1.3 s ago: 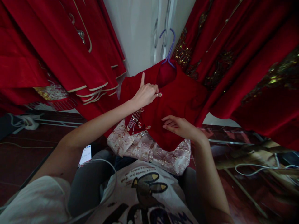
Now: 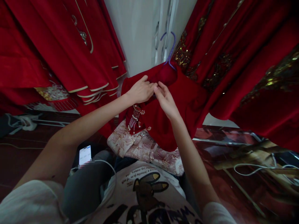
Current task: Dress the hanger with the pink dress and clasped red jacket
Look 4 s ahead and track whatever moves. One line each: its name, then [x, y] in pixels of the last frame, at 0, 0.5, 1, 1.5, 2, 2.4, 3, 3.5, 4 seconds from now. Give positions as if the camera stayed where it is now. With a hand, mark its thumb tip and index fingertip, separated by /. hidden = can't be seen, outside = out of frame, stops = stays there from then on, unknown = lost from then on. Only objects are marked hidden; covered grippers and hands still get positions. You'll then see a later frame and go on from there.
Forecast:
red jacket with pearl clasps: [161, 111] [162, 84] [162, 88] [162, 109] stops
pink brocade dress: [146, 148] [146, 148] [155, 130] [154, 132] [154, 139] [153, 143] [153, 136] [155, 135] [153, 133]
left hand: [155, 91]/[156, 90] [140, 83]/[141, 79] [134, 88]/[128, 85] [131, 82]/[130, 84] [130, 113]/[129, 113] [155, 106]/[152, 106] [143, 100]/[139, 104] [157, 105]/[154, 109] [114, 90]/[114, 97]
right hand: [154, 86]/[157, 80] [181, 85]/[190, 85] [197, 84]/[193, 92] [205, 86]/[204, 87] [196, 118]/[195, 118] [193, 101]/[192, 102] [221, 103]/[220, 101] [204, 78]/[203, 77] [198, 81]/[197, 79]

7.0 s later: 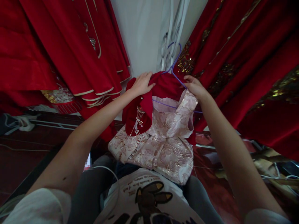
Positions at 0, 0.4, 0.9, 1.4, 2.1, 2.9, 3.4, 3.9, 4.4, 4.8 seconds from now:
red jacket with pearl clasps: [146, 103] [161, 89] [169, 92] [172, 99] [168, 105] [166, 102] [167, 102] [167, 102] [169, 102] [168, 104]
pink brocade dress: [159, 140] [150, 155] stops
left hand: [154, 85]/[153, 77] [152, 83]/[153, 78] [157, 88]/[154, 81] [157, 96]/[153, 78] [158, 110]/[158, 108] [163, 111]/[164, 110] [165, 110]/[163, 110] [165, 111]/[164, 112] [168, 110]/[167, 112] [164, 114]/[164, 109]
right hand: [180, 84]/[182, 81] [217, 91]/[213, 84] [208, 126]/[207, 112] [162, 114]/[161, 103] [167, 115]/[171, 104] [167, 109]/[167, 103] [167, 110]/[167, 101] [167, 110]/[167, 102] [169, 109]/[168, 102] [168, 118]/[170, 106]

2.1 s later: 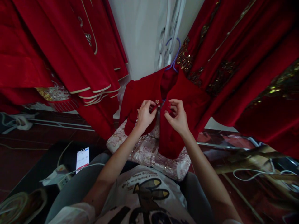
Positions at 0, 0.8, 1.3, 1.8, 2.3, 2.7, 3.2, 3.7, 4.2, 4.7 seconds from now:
left hand: [156, 108]/[156, 105] [161, 108]/[162, 107] [163, 108]/[161, 108] [163, 108]/[162, 110] [166, 107]/[165, 109] [162, 111]/[162, 106] [141, 109]/[141, 110] [144, 111]/[141, 108] [144, 108]/[145, 109] [146, 112]/[146, 108]
right hand: [165, 112]/[169, 101] [165, 106]/[164, 100] [164, 107]/[165, 99] [165, 107]/[165, 99] [167, 106]/[165, 99] [165, 115]/[167, 103] [188, 134]/[190, 123] [153, 121]/[151, 114] [148, 111]/[150, 107] [150, 112]/[148, 108]

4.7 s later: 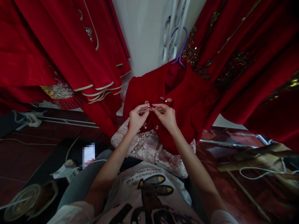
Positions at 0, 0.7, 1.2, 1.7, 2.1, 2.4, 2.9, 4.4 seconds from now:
left hand: [150, 109]/[150, 105] [150, 110]/[150, 108] [143, 125]/[143, 123] [145, 129]/[148, 127] [148, 130]/[149, 127] stops
right hand: [153, 109]/[152, 106] [153, 107]/[151, 105] [163, 123]/[161, 121] [157, 132]/[158, 128] [153, 129]/[152, 126] [153, 128]/[151, 125] [152, 128]/[150, 127] [153, 128]/[152, 129]

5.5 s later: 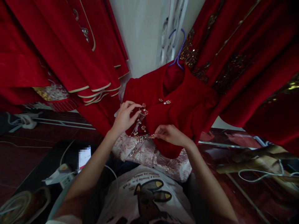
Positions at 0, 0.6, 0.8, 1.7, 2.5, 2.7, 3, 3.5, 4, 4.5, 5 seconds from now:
red jacket with pearl clasps: [167, 110] [169, 109] [170, 109] [172, 109] [171, 108] [169, 115] [167, 86] [169, 84] [122, 119] stops
pink brocade dress: [149, 154] [149, 154] [149, 154] [149, 154] [149, 154] [149, 154] [149, 154] [149, 154] [158, 138] [158, 135] [157, 143]
left hand: [141, 113]/[142, 109] [147, 110]/[148, 109] [149, 109]/[149, 110] [166, 103]/[166, 100] [167, 102]/[166, 101] [159, 99]/[159, 97] [145, 92]/[143, 95] [137, 87]/[137, 85] [135, 86]/[133, 88] [129, 81]/[128, 84] [130, 107]/[128, 109]
right hand: [155, 135]/[155, 136] [163, 133]/[163, 134] [164, 132]/[164, 133] [167, 143]/[166, 144] [173, 120]/[174, 120] [170, 90]/[169, 87] [168, 97]/[188, 90] [206, 87]/[206, 95] [213, 93]/[211, 91] [217, 90]/[217, 89] [217, 114]/[215, 113]

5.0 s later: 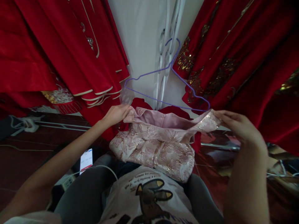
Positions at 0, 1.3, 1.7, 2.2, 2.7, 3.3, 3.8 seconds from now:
left hand: [131, 109]/[129, 111] [151, 105]/[148, 108] [165, 111]/[163, 113] [121, 95]/[123, 100] [122, 92]/[123, 98] [124, 89]/[126, 95] [120, 90]/[121, 97]

